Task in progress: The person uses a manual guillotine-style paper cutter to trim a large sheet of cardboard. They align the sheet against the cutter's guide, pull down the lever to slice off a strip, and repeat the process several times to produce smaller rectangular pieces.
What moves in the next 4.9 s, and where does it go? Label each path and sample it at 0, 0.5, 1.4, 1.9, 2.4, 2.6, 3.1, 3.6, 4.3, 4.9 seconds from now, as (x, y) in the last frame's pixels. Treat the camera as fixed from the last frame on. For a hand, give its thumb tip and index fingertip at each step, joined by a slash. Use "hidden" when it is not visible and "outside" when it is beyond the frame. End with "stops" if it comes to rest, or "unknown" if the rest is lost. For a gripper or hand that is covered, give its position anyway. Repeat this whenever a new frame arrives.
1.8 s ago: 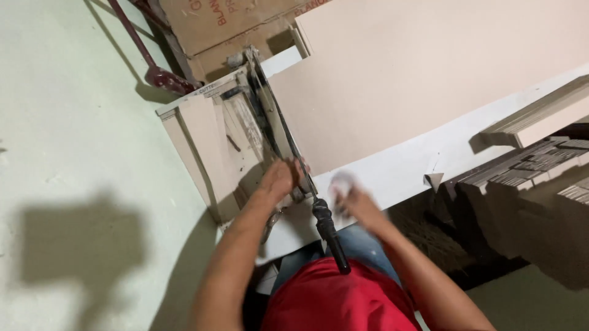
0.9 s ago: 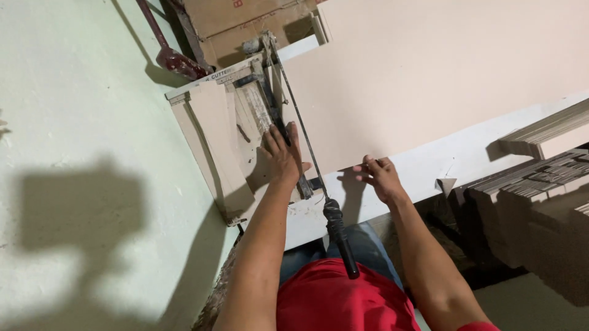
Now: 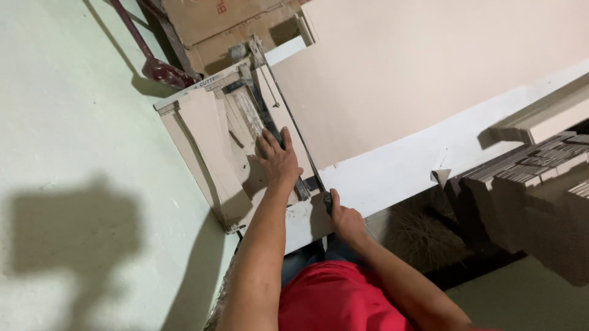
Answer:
large beige cardboard sheet: (428, 74) (428, 74) (426, 77) (434, 78) (434, 78) (437, 83) (422, 83) (424, 77) (430, 80) (415, 84)
black-handled cutter lever: (328, 198) (331, 213) (331, 213) (330, 201) (331, 212) (331, 212) (331, 212) (328, 200) (332, 212) (332, 212)
narrow cardboard strip: (283, 120) (256, 140) (214, 147) (214, 147) hidden hidden hidden hidden hidden hidden
narrow cardboard strip: hidden hidden hidden (286, 120) (241, 143) (214, 144) (209, 145) (209, 145) hidden hidden
narrow cardboard strip: hidden hidden hidden hidden hidden hidden hidden (283, 120) (213, 141) (207, 145)
left hand: (301, 173)/(285, 132) (296, 190)/(297, 189) (302, 170)/(282, 130) (302, 169)/(283, 128) (286, 190)/(289, 191) (245, 190)/(249, 193) (301, 167)/(280, 129) (301, 168)/(282, 128) (258, 189)/(259, 193) (304, 162)/(281, 125)
right hand: (333, 220)/(336, 191) (374, 146)/(386, 152) (356, 172)/(351, 174) (335, 220)/(333, 190) (374, 146)/(389, 150) (383, 150)/(385, 154) (356, 155)/(356, 165) (334, 219)/(333, 190) (381, 138)/(388, 148) (358, 151)/(357, 166)

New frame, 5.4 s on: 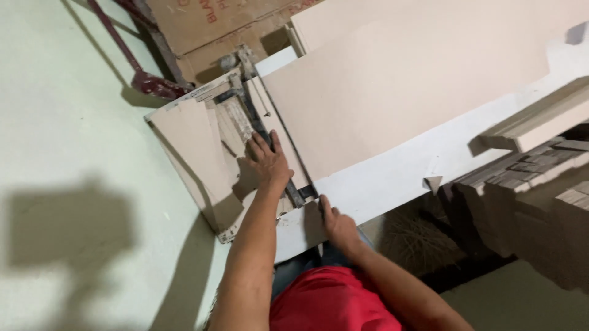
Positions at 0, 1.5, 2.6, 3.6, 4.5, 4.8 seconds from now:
large beige cardboard sheet: (405, 85) (413, 95) (390, 95) (399, 94) (389, 95) (389, 94)
black-handled cutter lever: (322, 205) (325, 221) stops
narrow cardboard strip: hidden hidden hidden (271, 131) (206, 152) hidden
left hand: (291, 172)/(271, 132) (272, 166)/(262, 154) (294, 173)/(273, 135) (281, 162)/(286, 158) (293, 167)/(272, 134) (290, 171)/(270, 137)
right hand: (325, 222)/(323, 193) (379, 168)/(382, 171) (358, 162)/(356, 171) (333, 208)/(332, 197) (352, 158)/(354, 173) (344, 203)/(336, 180)

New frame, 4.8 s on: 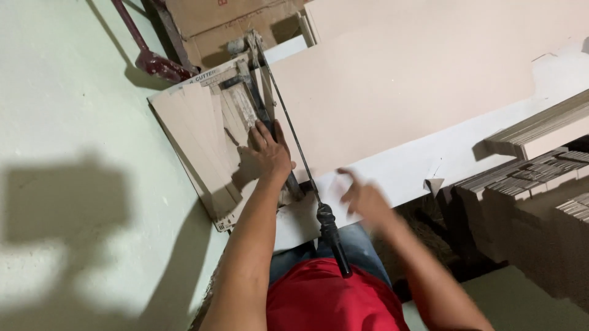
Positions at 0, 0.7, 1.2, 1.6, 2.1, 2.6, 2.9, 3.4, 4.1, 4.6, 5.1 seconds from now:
large beige cardboard sheet: (400, 90) (403, 90) (403, 101) (392, 90) (395, 92) (395, 92) (399, 104) (380, 99) (386, 97) (386, 97) (379, 109)
black-handled cutter lever: (325, 216) (325, 214) (326, 213) (326, 213) (321, 196) (324, 213) (324, 213) (324, 213) (324, 200) (326, 213) (326, 213)
narrow cardboard strip: hidden (275, 115) (207, 133) (207, 133) hidden hidden hidden hidden hidden hidden hidden
narrow cardboard strip: hidden hidden hidden hidden (282, 119) (249, 134) (206, 135) (207, 137) hidden hidden hidden
narrow cardboard strip: hidden hidden hidden hidden hidden hidden hidden hidden (284, 120) (232, 146) (207, 137)
left hand: (292, 163)/(274, 127) (305, 168)/(299, 162) (242, 177)/(242, 171) (293, 161)/(275, 123) (292, 163)/(275, 121) (288, 193)/(290, 187) (233, 185)/(236, 187) (299, 168)/(278, 125) (297, 166)/(279, 123) (274, 191)/(278, 193) (231, 155)/(177, 144)
right hand: (345, 199)/(339, 176) (321, 215)/(334, 188) (369, 158)/(371, 168) (348, 161)/(347, 176) (325, 214)/(325, 188) (367, 152)/(378, 156) (383, 159)/(387, 167) (357, 157)/(355, 169) (324, 219)/(327, 190) (377, 147)/(392, 152) (369, 164)/(370, 164)

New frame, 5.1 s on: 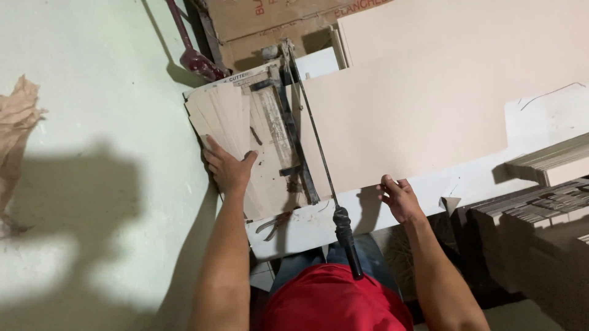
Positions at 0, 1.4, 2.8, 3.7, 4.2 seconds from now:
large beige cardboard sheet: (401, 123) (402, 119) (392, 115) (396, 110) (399, 111)
narrow cardboard strip: hidden hidden hidden (304, 123) (234, 134)
left hand: (255, 152)/(206, 137) (316, 172)/(301, 129) (316, 172)/(302, 131) (334, 158)/(319, 141) (270, 186)/(264, 175)
right hand: (386, 176)/(387, 176) (339, 223)/(341, 195) (364, 183)/(362, 182) (331, 228)/(344, 197) (420, 152)/(425, 156)

